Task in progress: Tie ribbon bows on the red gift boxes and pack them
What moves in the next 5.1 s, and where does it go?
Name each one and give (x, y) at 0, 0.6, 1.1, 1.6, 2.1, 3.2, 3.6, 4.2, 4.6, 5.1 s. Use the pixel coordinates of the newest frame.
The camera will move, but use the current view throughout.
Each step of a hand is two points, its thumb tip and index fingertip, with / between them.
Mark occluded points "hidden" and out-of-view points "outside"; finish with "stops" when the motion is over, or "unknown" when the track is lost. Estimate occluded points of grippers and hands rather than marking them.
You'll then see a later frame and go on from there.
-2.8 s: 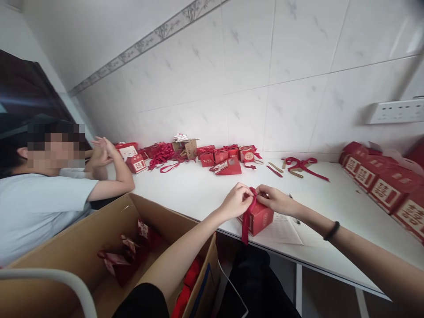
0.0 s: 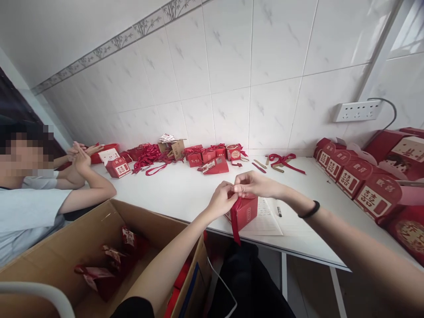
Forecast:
red gift box: (244, 210) (243, 215) (246, 213) (243, 213) (243, 213) (241, 211) (237, 208) (246, 213) (249, 212) (231, 199)
red satin ribbon: (235, 202) (237, 200) (238, 199) (235, 198) (237, 198) (233, 197) (234, 196) (240, 230) (241, 230) (231, 212)
right hand: (232, 195)/(239, 198) (241, 193)/(240, 196) (240, 193)/(242, 194) (239, 192)/(237, 195) (238, 191)/(239, 196) (238, 195)/(240, 199) (241, 197)/(243, 198) stops

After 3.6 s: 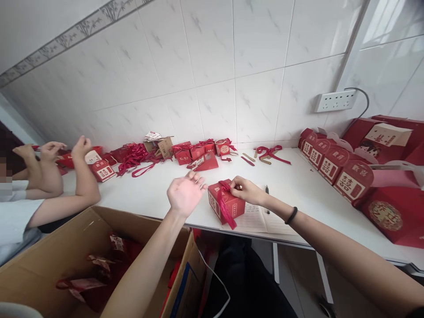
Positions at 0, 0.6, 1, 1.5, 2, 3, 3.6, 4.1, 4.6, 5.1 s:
red gift box: (227, 201) (236, 206) (238, 205) (220, 193) (234, 207) (230, 203) stops
red satin ribbon: (223, 190) (231, 223) (231, 223) (221, 206) (227, 197) (221, 190) (222, 189) (221, 186) stops
left hand: (193, 175)/(195, 183) (179, 172)/(193, 200) (206, 192)/(202, 208) (239, 200)/(233, 206) (227, 191)/(227, 191) (222, 187)/(221, 188) (222, 188)/(221, 186) stops
right hand: (230, 191)/(232, 192) (228, 192)/(232, 193) (229, 192)/(232, 193) (229, 193)/(231, 194) (226, 188)/(230, 192) (223, 189)/(226, 190) (224, 189)/(227, 189) (227, 187)/(230, 189) (226, 185)/(227, 187) (223, 186)/(227, 188)

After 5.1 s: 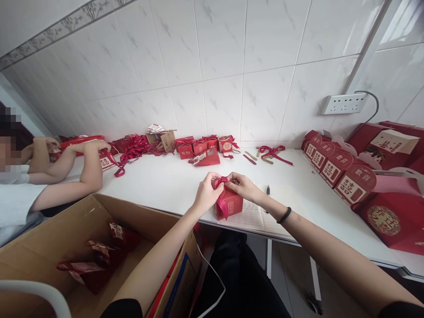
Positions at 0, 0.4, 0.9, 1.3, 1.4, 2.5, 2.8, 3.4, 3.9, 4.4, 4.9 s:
red satin ribbon: (222, 182) (223, 182) (222, 187) (222, 184) (223, 184) (221, 185) (219, 182) (220, 176) (224, 169) (230, 176) (230, 177)
left hand: (221, 185)/(220, 180) (219, 184)/(220, 179) (225, 182)/(223, 187) (224, 184)/(222, 188) (223, 183)/(222, 189) (215, 181)/(217, 176) (218, 182)/(221, 180) (214, 176)/(214, 176) (219, 179)/(217, 179) (193, 168)/(193, 170) (187, 178)/(187, 177)
right hand: (224, 183)/(228, 185) (229, 183)/(232, 184) (285, 151)/(282, 178) (280, 158)/(278, 187) (279, 160)/(279, 190) (229, 186)/(233, 189) (224, 180)/(228, 183) (235, 173)/(235, 175) (235, 159)/(243, 166) (260, 147)/(264, 153) (276, 139)/(278, 147)

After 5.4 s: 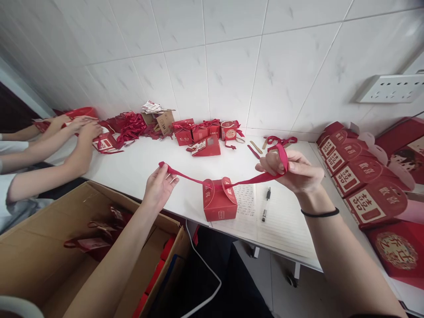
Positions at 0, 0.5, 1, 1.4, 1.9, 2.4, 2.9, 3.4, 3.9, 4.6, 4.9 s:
red satin ribbon: (224, 185) (223, 181) (223, 176) (232, 160) (228, 159) (209, 139) (201, 150) (203, 154) (211, 155) (209, 146) (214, 146)
left hand: (170, 164)/(167, 168) (170, 162)/(166, 161) (179, 150)/(178, 157) (202, 133)/(205, 144) (206, 134)/(209, 147) (212, 142)/(213, 151) (199, 136)/(211, 142) (198, 142)/(209, 149) (205, 150)/(215, 152) (204, 142)/(210, 145) (216, 148)/(213, 145)
right hand: (291, 165)/(287, 173) (304, 143)/(293, 160) (267, 123)/(270, 139) (232, 132)/(232, 143) (227, 134)/(229, 148) (209, 138)/(217, 139) (209, 160)/(203, 160) (208, 160)/(213, 155) (223, 157)/(217, 150) (217, 143)/(223, 131) (217, 141)/(222, 135)

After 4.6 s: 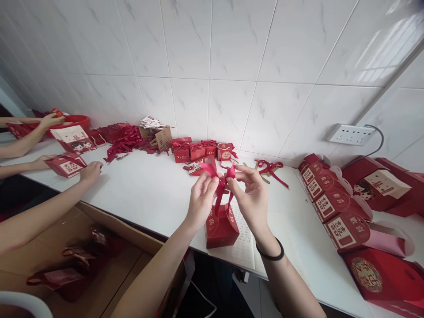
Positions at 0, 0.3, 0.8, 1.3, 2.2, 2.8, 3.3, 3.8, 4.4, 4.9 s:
red satin ribbon: (222, 180) (226, 180) (227, 181) (222, 204) (223, 218) stops
left hand: (218, 178)/(221, 179) (229, 183)/(224, 177) (222, 181)/(222, 180) (191, 199)/(188, 201) (179, 217)/(175, 218) (207, 217)/(201, 226) (208, 222)/(204, 223) (207, 218)/(202, 228) (203, 216)/(194, 231) (201, 219)/(195, 230)
right hand: (229, 179)/(235, 168) (230, 178)/(234, 172) (234, 176)/(240, 171) (267, 192)/(277, 188) (274, 212)/(283, 206) (234, 207)/(240, 220) (234, 214)/(241, 220) (236, 220)/(247, 222) (239, 219)/(247, 222) (240, 216)/(247, 219)

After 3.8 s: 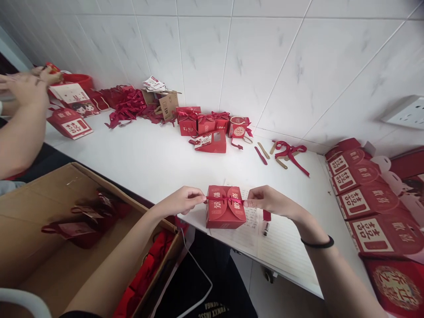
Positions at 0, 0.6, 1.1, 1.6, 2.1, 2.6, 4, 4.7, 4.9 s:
red gift box: (225, 207) (225, 207) (224, 207) (224, 207) (224, 208) (225, 213) (224, 214) stops
red satin ribbon: (225, 200) (225, 200) (224, 200) (223, 201) (224, 200) (224, 199) (223, 192) stops
left hand: (208, 199)/(202, 208) (204, 196)/(192, 210) (201, 198)/(194, 208) (202, 203)/(192, 209) (202, 201)/(193, 211) (209, 202)/(209, 205) (221, 195)/(220, 197) (221, 191)/(222, 199) (224, 187)/(223, 193)
right hand: (242, 205)/(254, 208) (245, 204)/(254, 208) (247, 201)/(255, 205) (246, 204)/(257, 210) (248, 201)/(251, 210) (228, 199)/(224, 199) (227, 196)/(224, 196) stops

